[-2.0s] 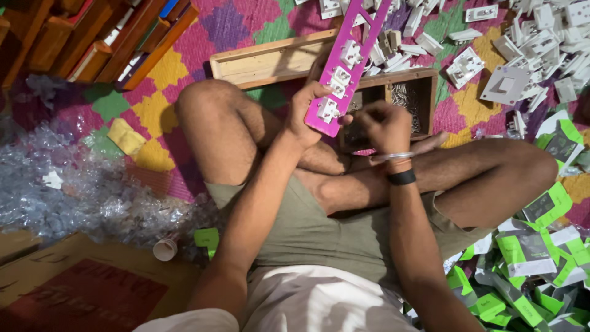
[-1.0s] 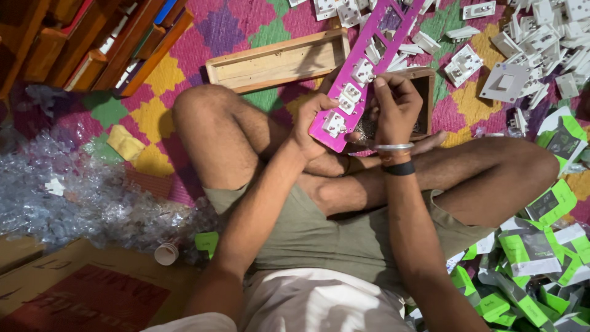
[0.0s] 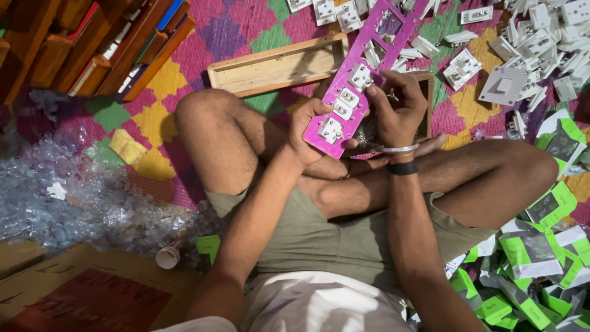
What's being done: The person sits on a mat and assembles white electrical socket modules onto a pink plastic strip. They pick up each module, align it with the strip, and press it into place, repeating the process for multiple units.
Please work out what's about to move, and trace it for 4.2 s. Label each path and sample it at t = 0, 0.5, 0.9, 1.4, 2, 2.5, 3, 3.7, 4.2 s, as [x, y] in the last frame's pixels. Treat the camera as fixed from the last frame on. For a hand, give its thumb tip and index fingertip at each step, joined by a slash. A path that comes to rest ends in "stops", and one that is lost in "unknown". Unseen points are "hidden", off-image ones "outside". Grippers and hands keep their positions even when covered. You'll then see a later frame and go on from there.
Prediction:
pink plastic strip: [361, 76] [350, 69] [355, 68] [354, 67] [378, 82] [379, 84] [377, 85] [393, 78] [358, 71]
left hand: [326, 105]/[356, 94] [319, 100]/[347, 92] [324, 98]/[355, 85] [332, 101]/[340, 73] [351, 126]/[363, 84] [352, 129]/[367, 85] [351, 128]/[363, 87] [361, 138]/[377, 93] [351, 97]/[334, 44]
right hand: [372, 90]/[383, 78] [378, 100]/[365, 98] [378, 99]/[373, 84] [354, 133]/[358, 130] [384, 94]/[383, 88] [384, 95]/[383, 91] [379, 96]/[383, 95] [417, 82]/[409, 82] [407, 88]/[410, 105]

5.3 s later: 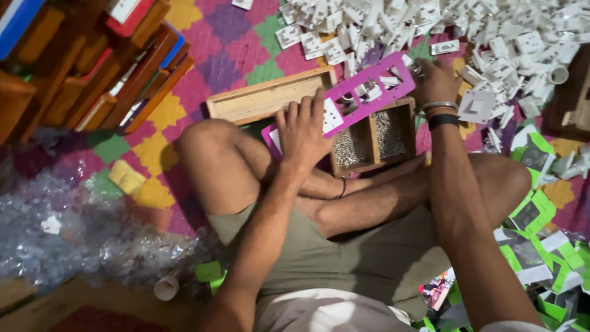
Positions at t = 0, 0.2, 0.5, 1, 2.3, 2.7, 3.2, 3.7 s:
pink plastic strip: [339, 106] [339, 108] [337, 109] [339, 110] [346, 116] [348, 118] [344, 124] [342, 130]
white five-pin socket module: hidden hidden hidden [486, 4] [358, 113] [356, 114] [347, 120] [351, 124]
white socket module: [415, 69] [419, 72] [425, 78] [438, 89] stops
left hand: [334, 131]/[317, 86] [335, 130]/[320, 87] [332, 131]/[318, 86] [335, 128]/[319, 88] [333, 140]/[330, 92] [341, 138]/[345, 94] [336, 142]/[336, 107] [341, 143]/[329, 106]
right hand: [410, 73]/[417, 62] [402, 86]/[407, 64] [424, 69]/[425, 65] [458, 26]/outside [358, 140]/[367, 128] [455, 219]/[469, 215] [426, 290]/[437, 274] [458, 181]/[456, 178]

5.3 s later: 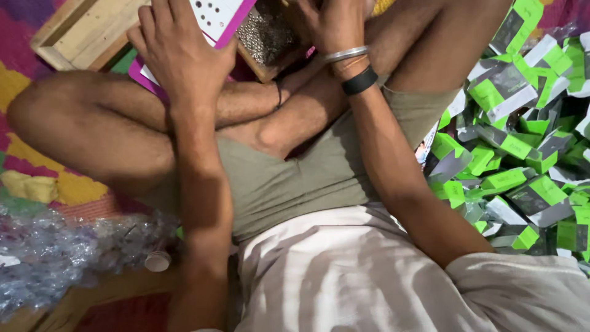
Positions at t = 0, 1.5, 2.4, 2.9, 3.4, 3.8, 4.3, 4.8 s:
pink plastic strip: [219, 9] [229, 6] [235, 7] [235, 14] [235, 16] [232, 17] [236, 7] [235, 9]
left hand: [229, 32]/outside [234, 44]/outside [246, 35]/outside [246, 37]/outside [240, 30]/outside [240, 30]/outside [230, 39]/outside [243, 31]/outside
right hand: outside [265, 4]/[263, 3] outside outside outside/[275, 1] outside [251, 32]/[256, 17] outside

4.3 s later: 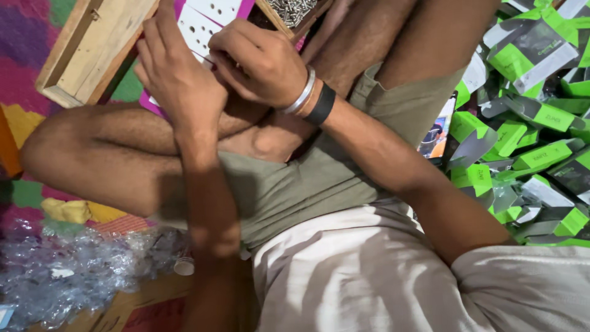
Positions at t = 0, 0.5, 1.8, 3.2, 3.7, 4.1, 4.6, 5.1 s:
pink plastic strip: [203, 28] [201, 32] [199, 27] [184, 30] [193, 33] [216, 37] [223, 36] [224, 29]
white five-pin socket module: [215, 7] [206, 8] [204, 3] [190, 12] [199, 8] [226, 19] [239, 15] [221, 17]
left hand: [205, 60]/[165, 5] [215, 49]/[153, 1] [216, 38]/outside [210, 47]/[140, 14] [214, 47]/[144, 10] [229, 67]/[169, 6] [235, 71]/[182, 11] [242, 65]/[187, 9]
right hand: [214, 57]/[214, 43] [250, 2]/outside outside outside outside outside outside outside

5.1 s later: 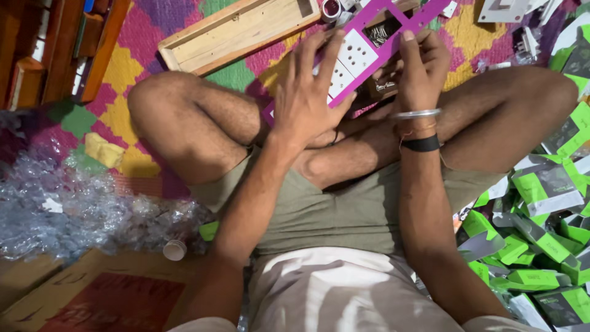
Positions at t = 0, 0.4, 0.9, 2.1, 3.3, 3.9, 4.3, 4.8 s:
pink plastic strip: [350, 61] [353, 58] [301, 56] [337, 64] [329, 64] [330, 65] [326, 64] [323, 64]
white five-pin socket module: [357, 52] [361, 45] [304, 37] [348, 41] [343, 39] [345, 39] [340, 39] [337, 39]
left hand: [348, 91]/[339, 36] [339, 97]/[363, 47] [307, 57]/[296, 15] [321, 73]/[327, 31] [300, 67]/[333, 67] [301, 70]/[337, 72] [311, 75]/[317, 28] [304, 70]/[328, 58]
right hand: [412, 28]/[407, 40] [417, 20]/[408, 30] [344, 88]/[345, 87] [366, 42]/[358, 47] [355, 45]/[354, 46] [359, 46]/[359, 46] [356, 47]/[355, 44] [361, 42]/[356, 41]

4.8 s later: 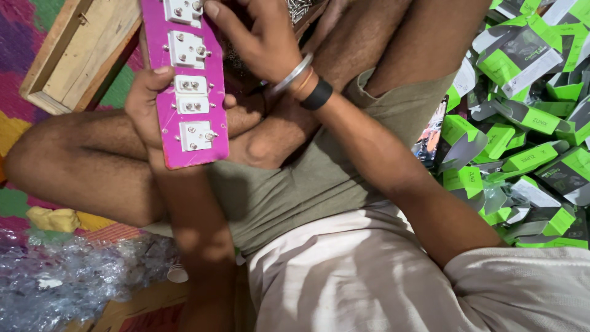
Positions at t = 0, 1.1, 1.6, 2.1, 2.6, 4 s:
pink plastic strip: [186, 48] [183, 47] [187, 54] [198, 51] [191, 51] [190, 53]
white five-pin socket module: [183, 10] [180, 9] [186, 14] [199, 10] [191, 11] [188, 15]
left hand: [165, 67]/[190, 37] [155, 64]/[190, 47] [158, 70]/[200, 43] [167, 65]/[215, 50] [161, 68]/[208, 48] [163, 74]/[198, 53]
right hand: [209, 2]/[208, 2] [208, 16]/outside [210, 17]/[211, 6] [213, 20]/[218, 9] [213, 18]/[213, 11] [211, 22]/[212, 4]

